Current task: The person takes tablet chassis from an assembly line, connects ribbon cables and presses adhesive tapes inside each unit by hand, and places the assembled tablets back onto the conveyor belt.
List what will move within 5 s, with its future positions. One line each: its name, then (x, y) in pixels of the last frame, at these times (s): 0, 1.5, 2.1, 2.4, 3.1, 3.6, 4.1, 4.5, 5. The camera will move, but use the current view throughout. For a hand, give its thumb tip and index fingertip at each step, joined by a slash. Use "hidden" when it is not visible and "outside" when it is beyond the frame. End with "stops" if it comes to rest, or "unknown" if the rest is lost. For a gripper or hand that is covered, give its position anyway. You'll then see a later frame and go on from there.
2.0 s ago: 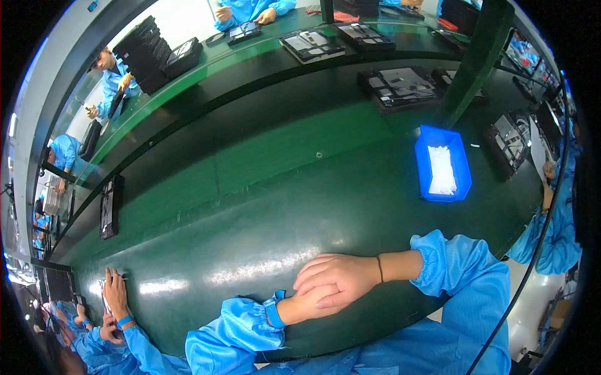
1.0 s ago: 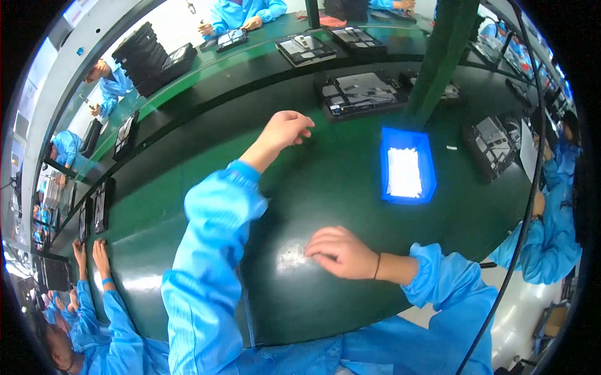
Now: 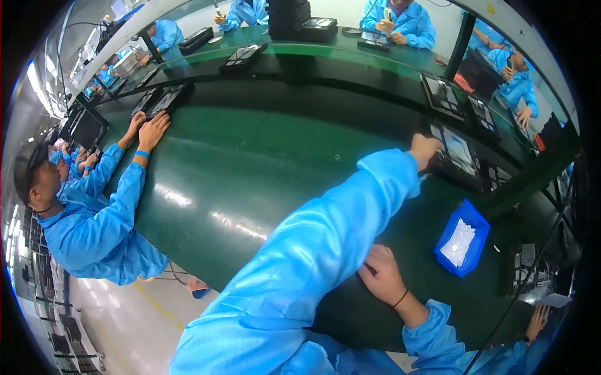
black tablet chassis with silver plate: (455, 153) (352, 248) (348, 245) (351, 241) (352, 239) (357, 245) (352, 244) stops
left hand: (443, 145)/(434, 139) (341, 264)/(346, 260) (319, 275)/(331, 282) (316, 287)/(323, 297) (316, 293)/(323, 302) (350, 251)/(352, 243) (350, 244)/(349, 239) (347, 243)/(350, 234) (340, 236)/(351, 222)
right hand: (359, 265)/(356, 261) (384, 257)/(383, 244) (342, 274)/(347, 263) (341, 287)/(345, 284) (343, 289)/(349, 285) (478, 242)/(484, 237) (355, 302)/(355, 285) (347, 288)/(345, 261) (364, 314)/(350, 298)

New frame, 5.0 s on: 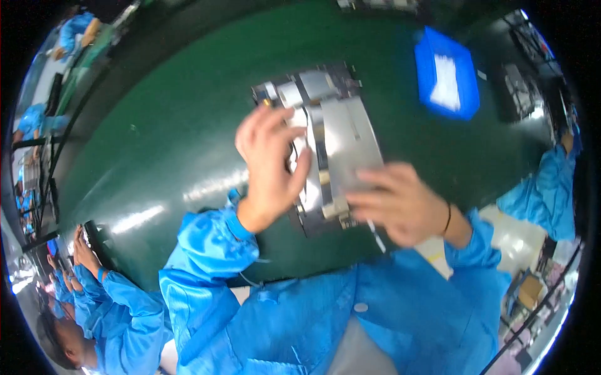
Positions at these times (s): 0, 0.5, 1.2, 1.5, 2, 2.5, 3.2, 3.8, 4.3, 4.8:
black tablet chassis with silver plate: (321, 147) (313, 135) (312, 145) (311, 145) (316, 155) (318, 161) stops
left hand: (302, 150)/(303, 130) (338, 220)/(352, 215) (329, 223)/(345, 221) (328, 226)/(344, 227) (326, 161)/(323, 158) (326, 161)/(320, 156) (331, 158)/(325, 152) (330, 161)/(323, 155) stops
right hand: (385, 218)/(360, 213) (353, 204)/(340, 196) (354, 209)/(355, 208) (385, 140)/(390, 141) (389, 181)/(386, 170) (359, 213)/(353, 202) stops

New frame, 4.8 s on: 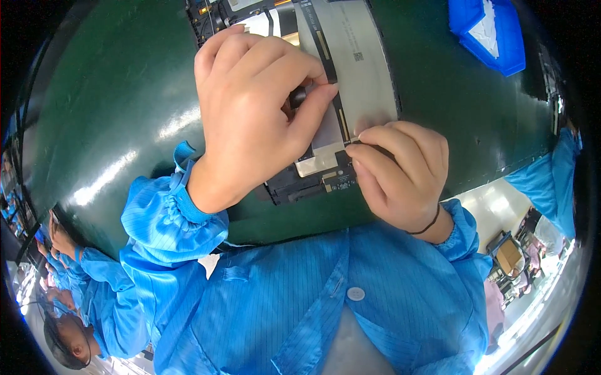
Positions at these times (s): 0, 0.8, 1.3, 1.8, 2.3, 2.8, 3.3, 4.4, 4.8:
black tablet chassis with silver plate: (306, 91) (306, 92) (310, 92) (303, 70) (313, 60) hidden hidden hidden hidden
black tablet chassis with silver plate: hidden hidden hidden hidden hidden hidden outside (332, 74) (325, 86)
left hand: (319, 87)/(309, 78) (322, 87)/(308, 79) (326, 86)/(315, 78) (314, 79)/(295, 7) (287, 124)/(228, 65) (298, 90)/(271, 35) (336, 89)/(309, 38) (332, 189)/(286, 123) (329, 144)/(327, 125)

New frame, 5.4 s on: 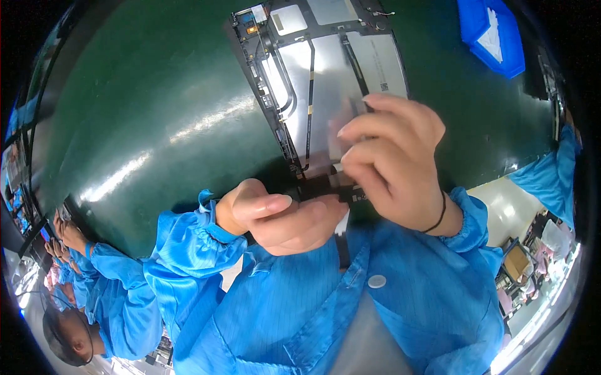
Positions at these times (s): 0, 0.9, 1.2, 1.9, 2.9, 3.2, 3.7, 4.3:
black tablet chassis with silver plate: (324, 98) (337, 103) (328, 105) (308, 94) (344, 99) (326, 109) (319, 112) (317, 113)
left hand: (330, 206)/(330, 210) (331, 110)/(323, 91) (312, 96)/(310, 68) (336, 180)/(349, 179) (353, 139)/(357, 134) (347, 128)/(353, 124) (340, 127)/(344, 122) (336, 121)/(328, 115)
right hand: (357, 162)/(356, 158) (368, 200)/(353, 169) (370, 149)/(350, 118) (367, 166)/(364, 161) (516, 42)/(523, 36) (394, 173)/(390, 162) (373, 184)/(368, 169) (371, 184)/(367, 170)

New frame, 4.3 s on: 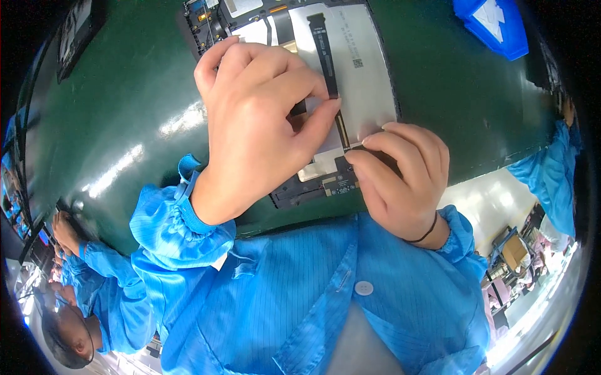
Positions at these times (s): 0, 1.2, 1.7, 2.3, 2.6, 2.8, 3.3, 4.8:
black tablet chassis with silver plate: (302, 94) (301, 73) (298, 62) hidden hidden hidden hidden hidden
left hand: (325, 102)/(315, 96) (303, 107)/(240, 33) (271, 144)/(210, 80) (228, 84)/(188, 46) (276, 78)/(236, 30) (295, 84)/(262, 33) (322, 73)/(292, 14) (434, 148)/(438, 108)
right hand: (366, 171)/(361, 156) (356, 182)/(351, 131) (384, 96)/(401, 36) unknown

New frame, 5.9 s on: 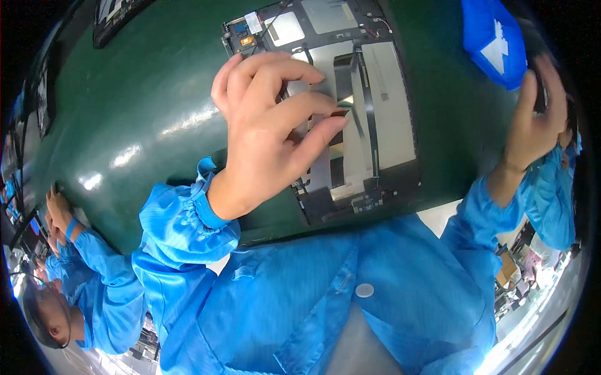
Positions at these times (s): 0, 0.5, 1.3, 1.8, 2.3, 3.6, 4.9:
black tablet chassis with silver plate: (329, 108) (321, 111) (316, 98) (314, 99) (313, 105) (310, 123) (304, 128)
left hand: (329, 123)/(319, 110) (322, 106)/(311, 60) (359, 184)/(368, 161) (354, 202)/(370, 197) (355, 223)/(365, 221) (334, 138)/(329, 131) (327, 142)/(318, 137)

